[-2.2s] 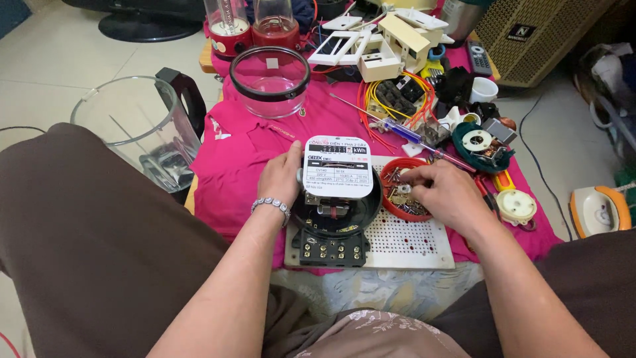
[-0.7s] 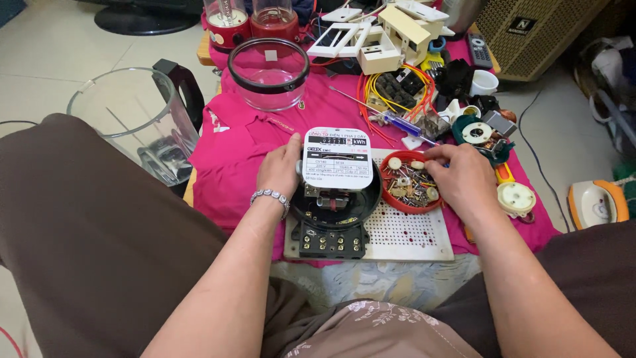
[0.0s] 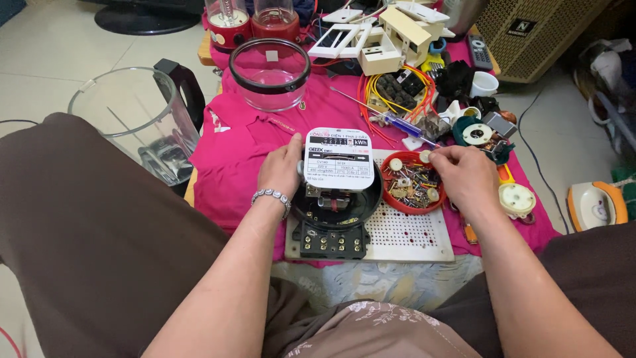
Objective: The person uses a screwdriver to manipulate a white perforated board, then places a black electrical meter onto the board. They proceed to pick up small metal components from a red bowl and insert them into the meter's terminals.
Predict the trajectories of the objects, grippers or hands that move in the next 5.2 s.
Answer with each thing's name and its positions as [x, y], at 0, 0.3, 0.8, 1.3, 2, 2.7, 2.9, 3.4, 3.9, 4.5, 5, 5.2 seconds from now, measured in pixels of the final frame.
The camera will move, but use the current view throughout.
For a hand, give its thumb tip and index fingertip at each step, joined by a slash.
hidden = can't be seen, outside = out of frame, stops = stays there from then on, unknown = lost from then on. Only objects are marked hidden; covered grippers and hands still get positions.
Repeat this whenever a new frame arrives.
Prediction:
right hand: [432, 160]/[432, 159] [429, 165]/[419, 158] [427, 164]/[420, 162] [424, 166]/[419, 162] [436, 163]/[430, 158] [441, 180]/[447, 163] [435, 201]/[435, 186] [429, 181]/[432, 179] [454, 186]/[446, 186] [442, 186]/[436, 185] [433, 186]/[424, 185] [431, 197]/[420, 197]

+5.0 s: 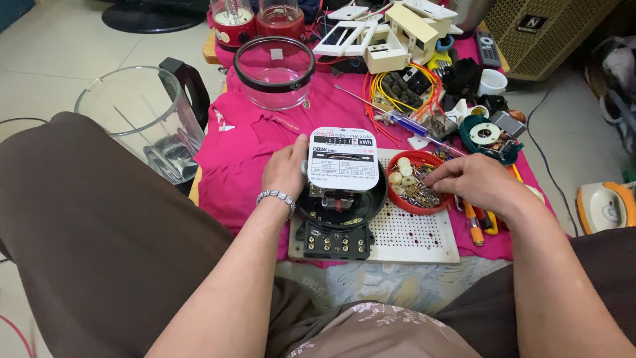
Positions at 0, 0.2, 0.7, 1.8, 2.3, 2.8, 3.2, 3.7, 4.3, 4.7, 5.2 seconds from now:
left hand: [303, 137]/[305, 160] [303, 137]/[306, 157] [303, 135]/[307, 159] [302, 137]/[306, 157] [305, 137]/[309, 157] [304, 136]/[309, 157] [310, 144]/[311, 152] [307, 145]/[305, 152] [314, 148]/[311, 148] [305, 151]/[298, 171] [300, 161]/[297, 180]
right hand: [438, 187]/[428, 186] [436, 199]/[424, 199] [443, 179]/[435, 175] [445, 174]/[445, 175] [427, 185]/[428, 182] [432, 183]/[430, 179] [430, 186]/[428, 183] [445, 187]/[440, 187] [443, 179]/[439, 173] [443, 182]/[446, 206] [432, 189]/[447, 206]

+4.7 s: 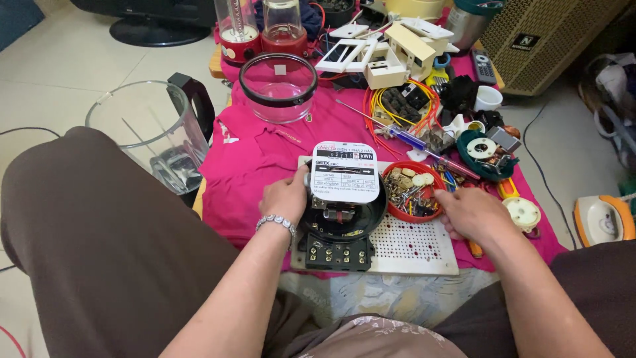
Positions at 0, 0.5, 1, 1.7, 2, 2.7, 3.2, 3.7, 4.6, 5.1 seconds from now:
black electric meter with white faceplate: [341, 205] [343, 203] [334, 200] [330, 188] [340, 195] [357, 177] [352, 176] [351, 187] stops
white perforated board: [385, 226] [388, 223] [381, 215] [380, 208] [386, 217] [398, 204] [394, 201] [393, 213] [396, 205] [394, 207]
red bowl of small parts: [413, 192] [416, 189] [408, 179] [410, 170] [414, 185] [423, 168] [421, 167] [422, 181] [421, 171] [422, 173]
left hand: [306, 165]/[299, 184] [302, 175]/[299, 193] [292, 167]/[298, 186] [287, 163]/[286, 191] [299, 169]/[297, 196] [314, 156]/[310, 180] [311, 156]/[307, 177] [309, 164]/[310, 187] [308, 163]/[308, 184] [288, 152]/[307, 167]
right hand: [441, 196]/[444, 219] [430, 202]/[445, 219] [417, 192]/[432, 205] [414, 188]/[428, 204] [420, 198]/[438, 215] [425, 183]/[442, 200] [424, 182]/[444, 195] [419, 198]/[442, 211] [423, 187]/[446, 197] [454, 171]/[453, 166]

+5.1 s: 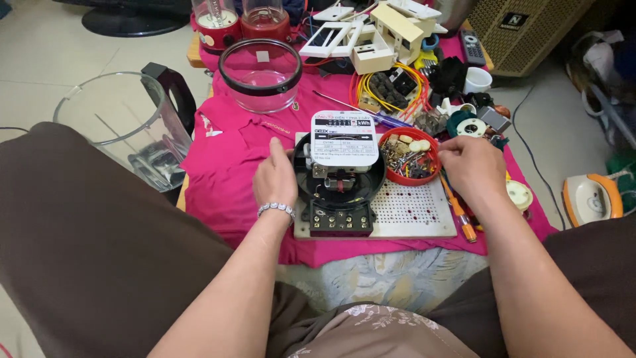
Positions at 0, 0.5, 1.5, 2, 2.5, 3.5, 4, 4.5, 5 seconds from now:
right hand: [443, 156]/[441, 151] [436, 161]/[436, 163] [430, 171]/[423, 165] [392, 212]/[386, 205] [382, 221]/[376, 214] [384, 225]/[376, 215] [381, 229]/[376, 216] stops

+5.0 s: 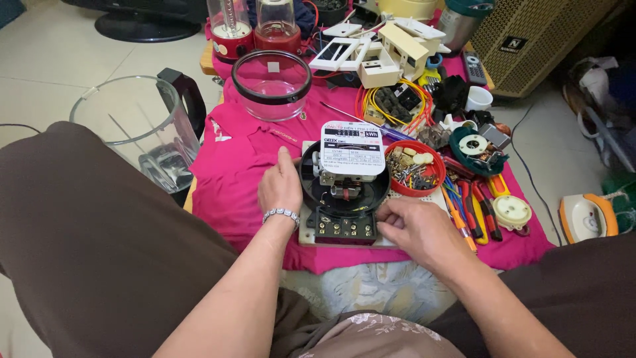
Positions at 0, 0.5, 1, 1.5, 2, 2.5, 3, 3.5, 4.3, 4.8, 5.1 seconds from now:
right hand: [381, 232]/[380, 227] [381, 228]/[380, 227] [382, 229]/[377, 223] [381, 231]/[378, 223] [379, 235]/[376, 222] [438, 175]/[436, 171] [435, 177]/[435, 173] [443, 169]/[443, 165] [381, 225]/[379, 225] [383, 228]/[381, 224] [385, 233]/[383, 229]

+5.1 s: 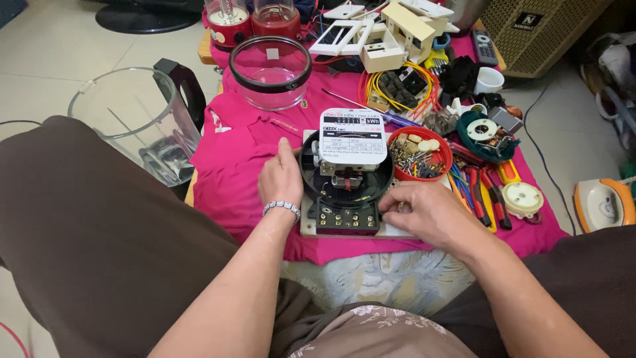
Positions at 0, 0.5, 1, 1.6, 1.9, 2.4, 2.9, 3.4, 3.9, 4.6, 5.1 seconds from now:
small metal screw: hidden hidden hidden [426, 144] [457, 133] [418, 157] [406, 169] [383, 205] [378, 208] [383, 213] [381, 208]
right hand: [389, 223]/[387, 219] [430, 170]/[430, 168] [416, 166]/[414, 160] [442, 141]/[435, 141] [464, 139]/[455, 136] [439, 154]/[428, 147] [418, 172]/[406, 158] [386, 217]/[385, 199] [386, 221]/[379, 211] [386, 226]/[385, 214] [387, 219]/[386, 214]

